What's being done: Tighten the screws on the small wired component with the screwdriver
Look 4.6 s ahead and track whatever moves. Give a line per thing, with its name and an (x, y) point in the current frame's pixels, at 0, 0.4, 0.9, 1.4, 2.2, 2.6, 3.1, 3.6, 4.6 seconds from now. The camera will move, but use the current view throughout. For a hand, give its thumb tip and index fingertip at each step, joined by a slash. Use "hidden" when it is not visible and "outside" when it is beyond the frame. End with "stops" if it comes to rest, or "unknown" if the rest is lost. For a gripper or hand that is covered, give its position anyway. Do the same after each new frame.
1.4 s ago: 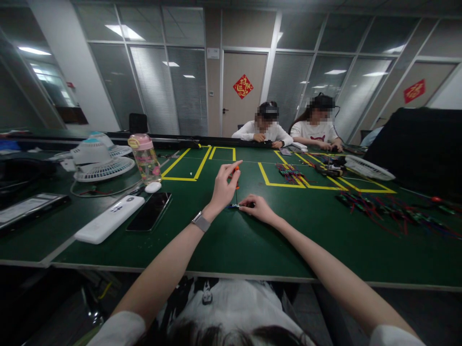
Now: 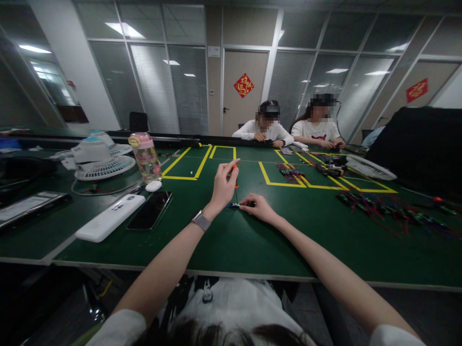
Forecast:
left hand: (236, 169)/(240, 161) (239, 170)/(242, 164) (237, 170)/(242, 161) (237, 170)/(243, 161) (248, 182)/(248, 172) (247, 180)/(250, 170) (245, 177)/(249, 168) (240, 171)/(246, 164) (238, 169)/(243, 162)

